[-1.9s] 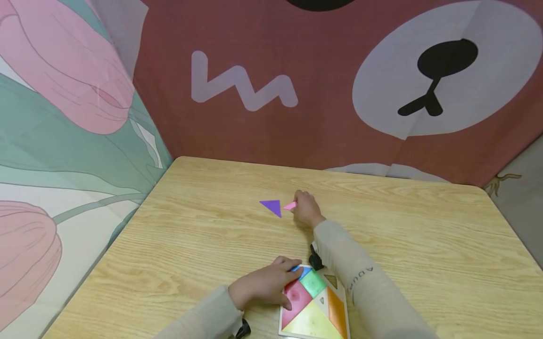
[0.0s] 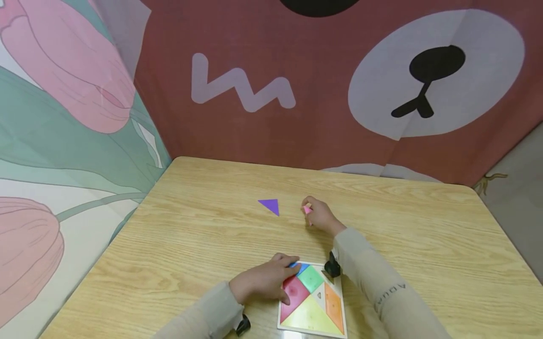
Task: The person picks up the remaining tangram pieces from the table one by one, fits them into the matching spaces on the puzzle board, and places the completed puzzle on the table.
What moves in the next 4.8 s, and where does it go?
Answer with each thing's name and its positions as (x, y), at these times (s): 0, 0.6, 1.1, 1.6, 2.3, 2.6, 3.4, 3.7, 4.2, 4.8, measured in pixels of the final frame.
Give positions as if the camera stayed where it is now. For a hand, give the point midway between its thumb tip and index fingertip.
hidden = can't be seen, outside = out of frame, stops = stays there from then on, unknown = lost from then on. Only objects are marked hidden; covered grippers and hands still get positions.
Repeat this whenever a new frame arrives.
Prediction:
small pink triangle tangram piece: (307, 210) (313, 216) (316, 223) (317, 234) (316, 236) (319, 237) (323, 239) (324, 242) (325, 251) (324, 263)
right hand: (308, 212) (313, 214) (318, 221) (320, 228) (319, 234) (319, 236) (322, 234) (323, 234) (328, 243) (328, 256)

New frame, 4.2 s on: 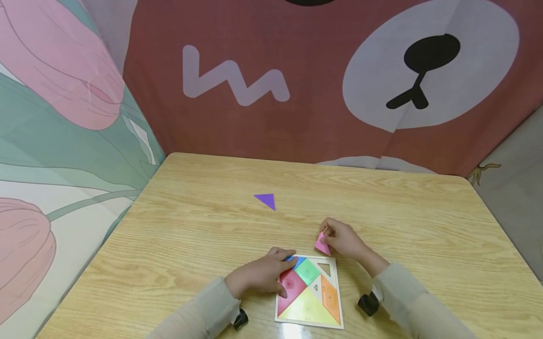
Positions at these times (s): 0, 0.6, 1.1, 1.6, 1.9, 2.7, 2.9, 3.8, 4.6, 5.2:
small pink triangle tangram piece: (322, 245) (320, 257) (319, 263) (318, 267) (317, 272) (317, 282) (317, 284) stops
right hand: (324, 237) (324, 250) (323, 255) (322, 261) (320, 264) (319, 275) (319, 277) (319, 282) (318, 291) (321, 298)

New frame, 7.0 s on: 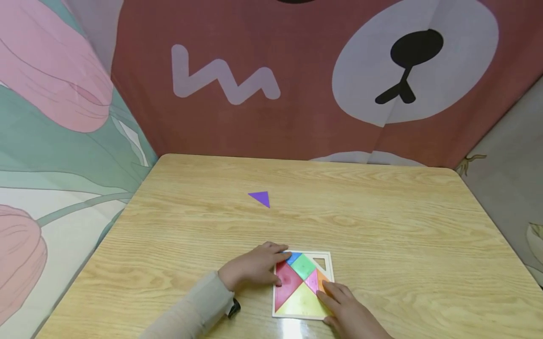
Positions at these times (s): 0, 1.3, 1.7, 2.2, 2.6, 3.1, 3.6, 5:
left hand: (290, 268) (273, 226) (271, 216) (270, 208) (267, 202) stops

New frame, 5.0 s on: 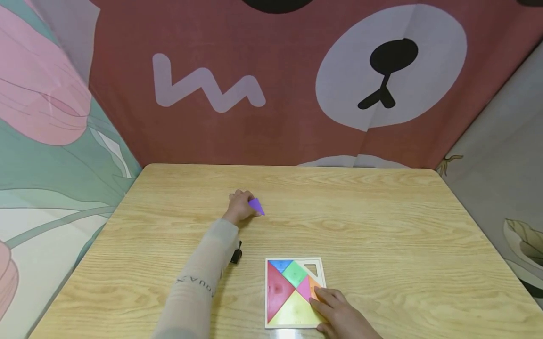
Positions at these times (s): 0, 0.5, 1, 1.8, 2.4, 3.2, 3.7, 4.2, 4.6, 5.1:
purple triangle tangram piece: (256, 205) (258, 206) (260, 205) (261, 202) (264, 206) (277, 216) (284, 222) (290, 227) (294, 235) (296, 243)
left hand: (259, 207) (258, 206) (256, 205) (256, 202) (262, 203) (276, 210) (283, 215) (288, 221) (293, 227) (296, 235)

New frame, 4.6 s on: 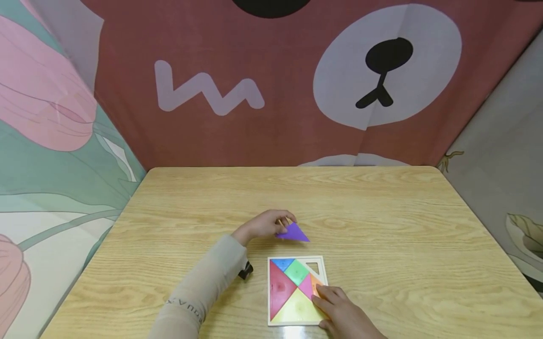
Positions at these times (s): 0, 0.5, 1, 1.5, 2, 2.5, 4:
purple triangle tangram piece: (294, 234) (296, 242) (301, 250) (307, 257) (311, 260) (314, 263) (317, 267)
left hand: (293, 226) (297, 234) (302, 243) (309, 250) (314, 252) (318, 256) (322, 263)

